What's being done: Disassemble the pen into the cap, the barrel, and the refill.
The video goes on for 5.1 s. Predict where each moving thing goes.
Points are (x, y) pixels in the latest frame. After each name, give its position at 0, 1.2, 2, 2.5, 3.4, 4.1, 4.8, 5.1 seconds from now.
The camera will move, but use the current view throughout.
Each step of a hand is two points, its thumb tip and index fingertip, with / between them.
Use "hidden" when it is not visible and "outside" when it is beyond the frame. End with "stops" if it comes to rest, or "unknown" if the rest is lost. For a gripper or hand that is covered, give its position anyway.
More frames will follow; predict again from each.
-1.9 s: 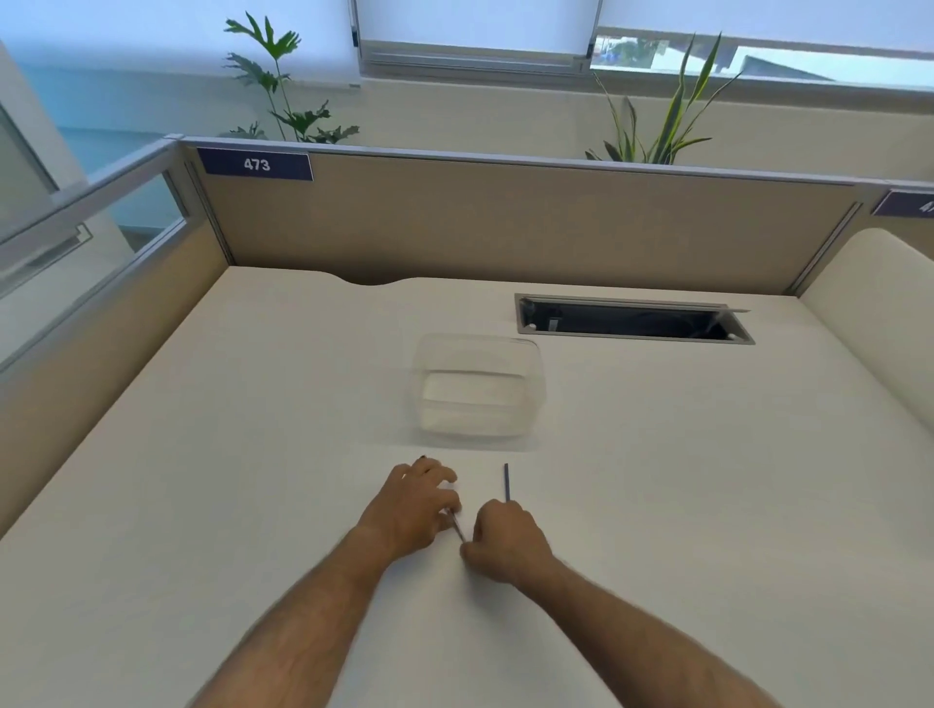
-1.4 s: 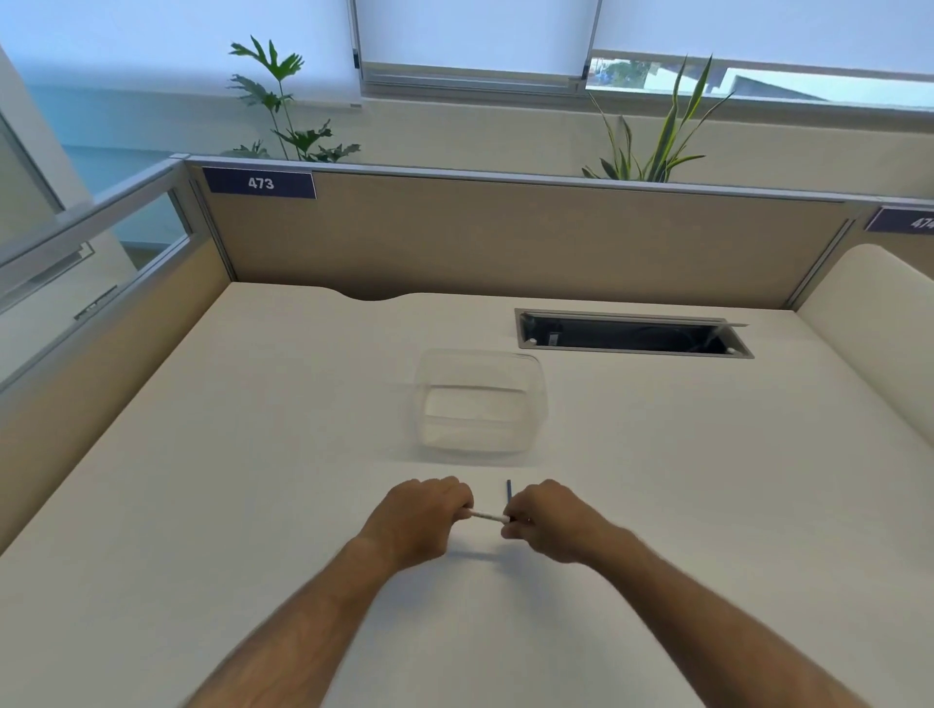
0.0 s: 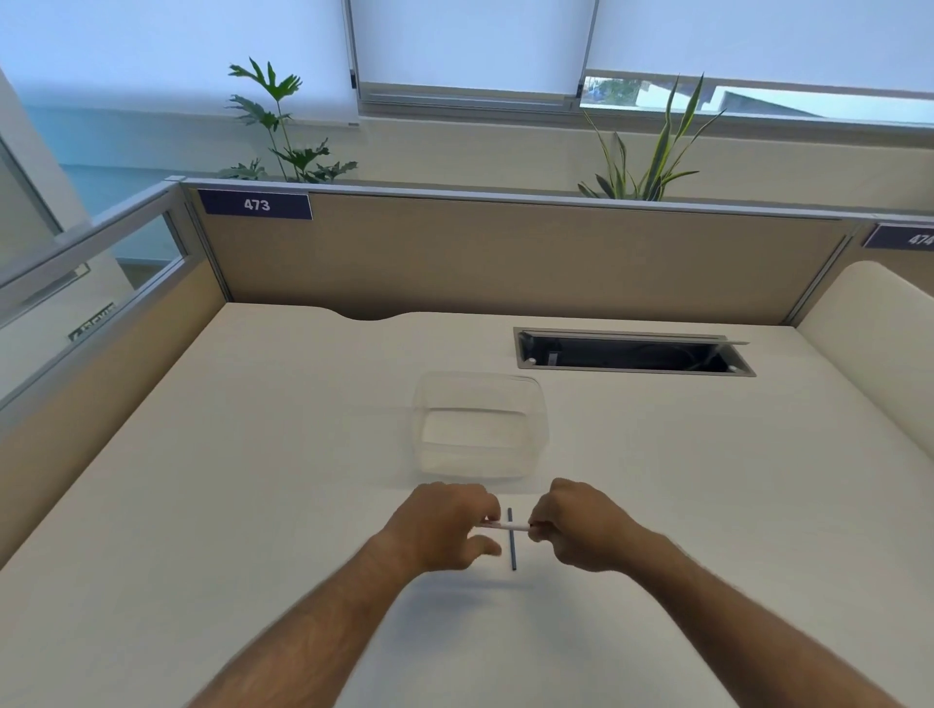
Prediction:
white pen barrel with black tip: (493, 524) (515, 528) (513, 517) (521, 535) (525, 519) (503, 537) (468, 532) (467, 536)
black pen end cap with stem: hidden hidden hidden hidden (548, 520) (543, 530) (538, 542) (535, 543)
left hand: (499, 539)/(488, 521) (504, 531)/(480, 528) (507, 515)/(491, 518) (504, 534)/(506, 530) (508, 512)/(509, 513) (516, 547)/(506, 534) (486, 534)/(521, 535) (492, 535)/(528, 538)
right hand: (539, 523)/(529, 529) (530, 535)/(534, 531) (526, 526)/(533, 522) (539, 541)/(546, 535) (543, 526)/(550, 512) (546, 538)/(534, 543) stops

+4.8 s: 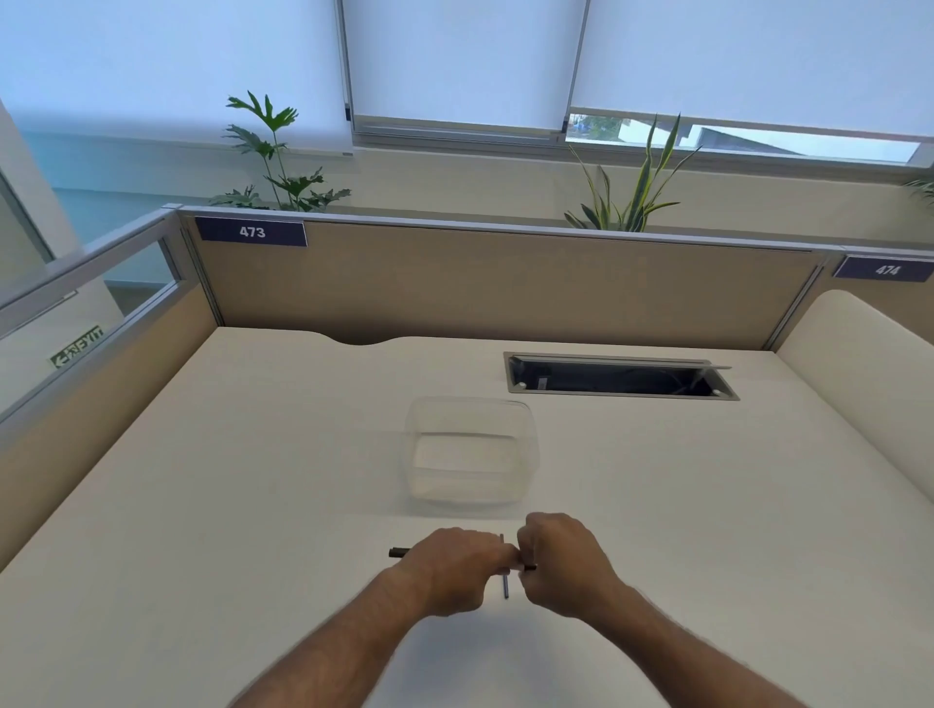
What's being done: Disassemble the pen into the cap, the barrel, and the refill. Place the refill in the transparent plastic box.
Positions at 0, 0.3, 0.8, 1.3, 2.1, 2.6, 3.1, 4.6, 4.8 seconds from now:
white pen barrel with black tip: (460, 559) (459, 563) (454, 559) (454, 558) (439, 550) (468, 522) (469, 517) (485, 513) (476, 510)
black pen end cap with stem: (530, 568) (527, 569) (522, 560) (522, 560) (527, 541) (571, 554) (573, 556) stops
left hand: (478, 561)/(513, 561) (484, 562)/(520, 565) (493, 553)/(502, 545) (501, 556)/(492, 552) (489, 542)/(481, 539) (472, 521)/(476, 519) (474, 521)/(470, 516) (489, 526)/(492, 537) (484, 519)/(486, 527)
right hand: (536, 562)/(536, 568) (531, 561)/(533, 570) (507, 596)/(510, 540) (524, 568)/(523, 555) (536, 548)/(532, 542) (580, 582)/(579, 580) (571, 575)/(585, 575) (475, 513)/(480, 458) (477, 509)/(472, 466)

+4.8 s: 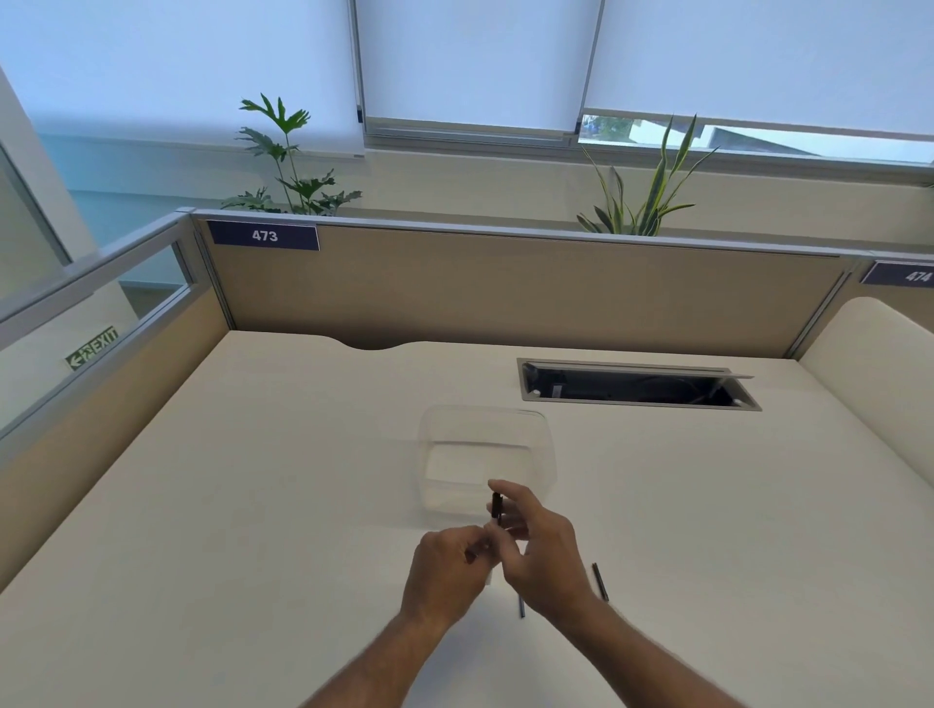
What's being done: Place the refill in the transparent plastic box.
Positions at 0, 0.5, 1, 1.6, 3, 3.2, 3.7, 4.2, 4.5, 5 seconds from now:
white pen barrel with black tip: (493, 527) (493, 532) (489, 530) (491, 527) (526, 518) (513, 525) (496, 522) (473, 507) (466, 493) (471, 480)
dark pen refill: hidden hidden hidden hidden (489, 519) (485, 506) (499, 498) (515, 464) (509, 439) (505, 455)
left hand: (501, 537)/(503, 545) (470, 551)/(453, 513) (458, 557)/(440, 510) (468, 578)/(464, 533) (503, 529)/(513, 524) (501, 517)/(514, 514) (505, 516)/(517, 511) (484, 507)/(485, 499) (477, 487)/(467, 471) (480, 485)/(475, 479)
right hand: (494, 526)/(489, 481) (496, 518)/(498, 486) (494, 519)/(497, 487) (500, 511)/(506, 480) (553, 538)/(580, 535) (529, 562)/(550, 557) (500, 515)/(506, 502) (511, 471)/(508, 457) (512, 446)/(507, 437) (514, 439)/(509, 420)

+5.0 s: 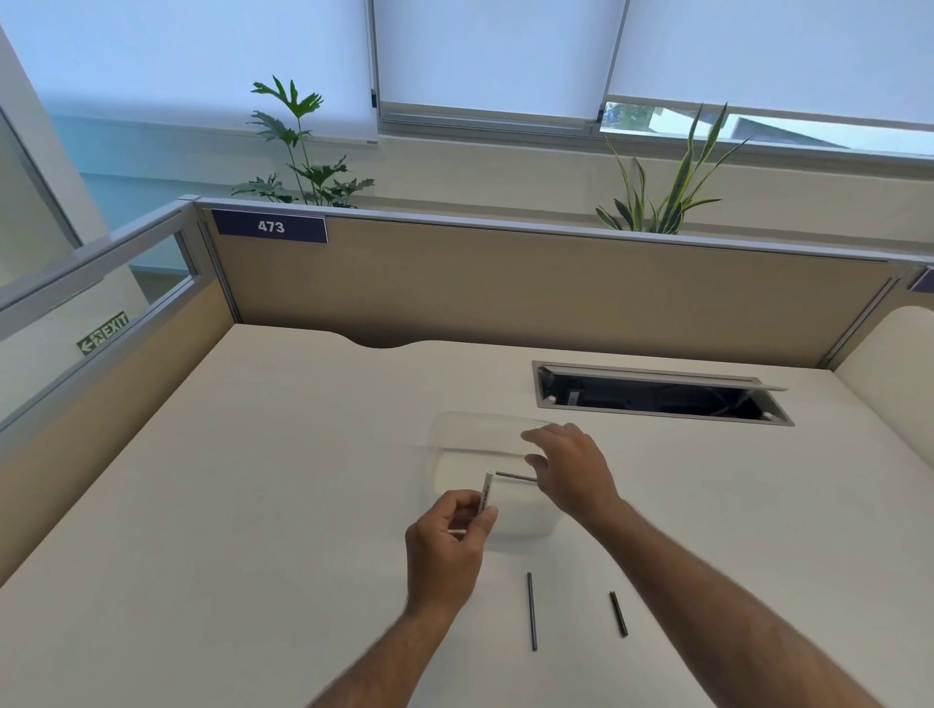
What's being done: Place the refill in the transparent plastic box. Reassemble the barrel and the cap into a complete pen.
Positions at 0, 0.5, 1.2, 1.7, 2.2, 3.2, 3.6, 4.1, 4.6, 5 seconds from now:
white pen barrel with black tip: (483, 504) (489, 510) (488, 519) (497, 524) (512, 532) (515, 536) (516, 538) (506, 539) (509, 542) (516, 552)
black pen end cap with stem: (619, 615) (619, 615) (619, 615) (619, 615) (619, 615) (619, 615) (619, 615) (619, 615) (615, 618) (590, 571)
dark pen refill: (533, 612) (533, 612) (541, 626) (550, 528) (575, 496) (563, 502) hidden hidden hidden hidden
left hand: (493, 508)/(488, 504) (497, 516)/(492, 515) (498, 529)/(491, 527) (504, 536)/(504, 528) (510, 541)/(512, 522) (514, 545)/(514, 524) (520, 544)/(521, 527) (504, 543)/(513, 528) (504, 548)/(515, 533) (506, 555)/(518, 550)
right hand: (530, 456)/(524, 434) (524, 578)/(541, 579) (541, 618)/(556, 611) (547, 532)/(546, 514) (566, 495)/(571, 482) (549, 508)/(552, 495) (532, 536)/(537, 517) (605, 587)/(625, 593) (626, 648)/(635, 648) (596, 579)/(593, 569)

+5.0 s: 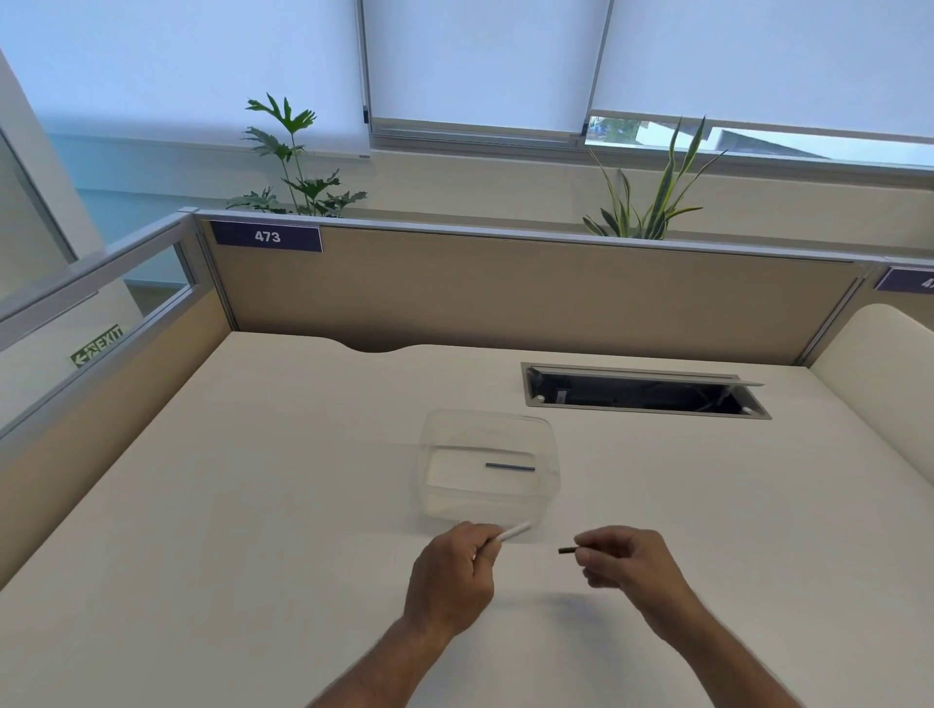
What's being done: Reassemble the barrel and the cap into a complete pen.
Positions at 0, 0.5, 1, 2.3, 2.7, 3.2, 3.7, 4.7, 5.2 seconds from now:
white pen barrel with black tip: (505, 536) (518, 544) (525, 551) (522, 560) (524, 567) (524, 557) (528, 567) (526, 560) (535, 579)
black pen end cap with stem: (574, 550) (556, 535) (553, 548) (551, 550) (556, 551) (562, 551) hidden hidden hidden
left hand: (495, 538)/(506, 534) (512, 547)/(514, 539) (517, 553)/(519, 542) (510, 555)/(510, 559) (506, 560)/(513, 584) (530, 563)/(529, 546) (518, 564)/(520, 579) (521, 559)/(514, 563) (523, 569)/(519, 585)
right hand: (581, 561)/(578, 551) (566, 544)/(559, 532) (562, 557)/(553, 545) (558, 557)/(556, 556) (555, 552)/(559, 566) (557, 525)/(588, 580) (551, 561)/(540, 559) (547, 557)/(539, 563) (550, 561)/(560, 610)

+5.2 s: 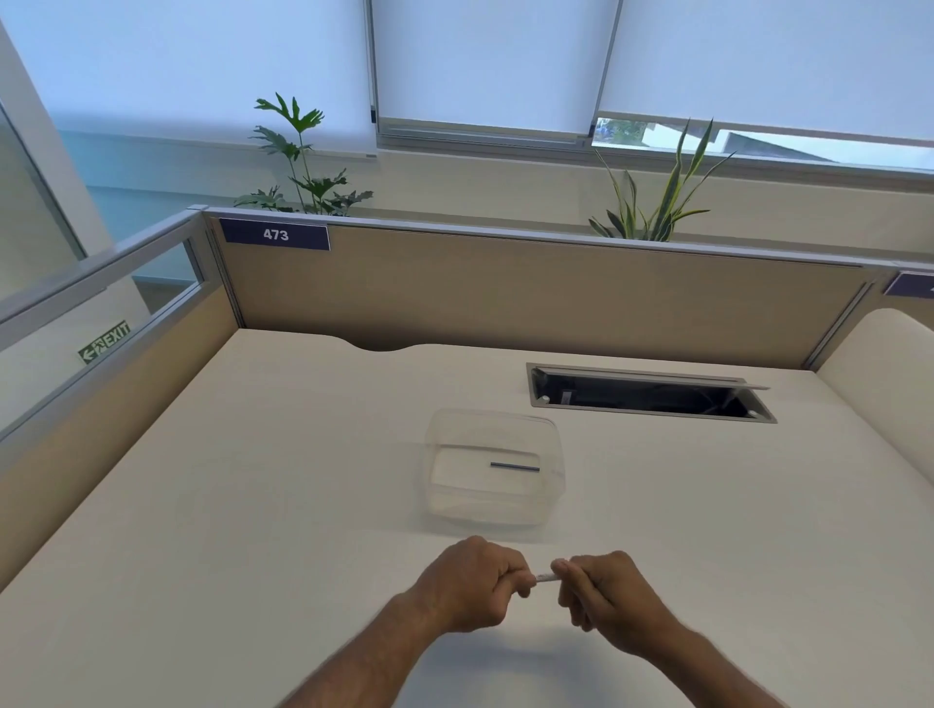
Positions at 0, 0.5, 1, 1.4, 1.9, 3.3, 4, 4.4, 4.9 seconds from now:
white pen barrel with black tip: (540, 578) (537, 565) (537, 587) (542, 564) (529, 560) (548, 563) (536, 533) (541, 565) (578, 528)
black pen end cap with stem: hidden (564, 557) (564, 559) (565, 560) (566, 561) hidden (565, 518) (561, 493) (593, 474)
left hand: (528, 568)/(524, 584) (527, 556)/(522, 576) (526, 571)/(516, 608) (530, 555)/(526, 567) (537, 560)/(530, 548) (535, 555)/(532, 561) (536, 530)/(531, 538) (527, 535)/(528, 538) (480, 603)/(444, 542)
right hand: (555, 560)/(564, 610) (571, 544)/(572, 575) (562, 561)/(584, 590) (564, 539)/(587, 581) (568, 538)/(578, 586) (568, 545)/(587, 585) (571, 511)/(542, 536) (548, 517)/(538, 517) (590, 463)/(576, 523)

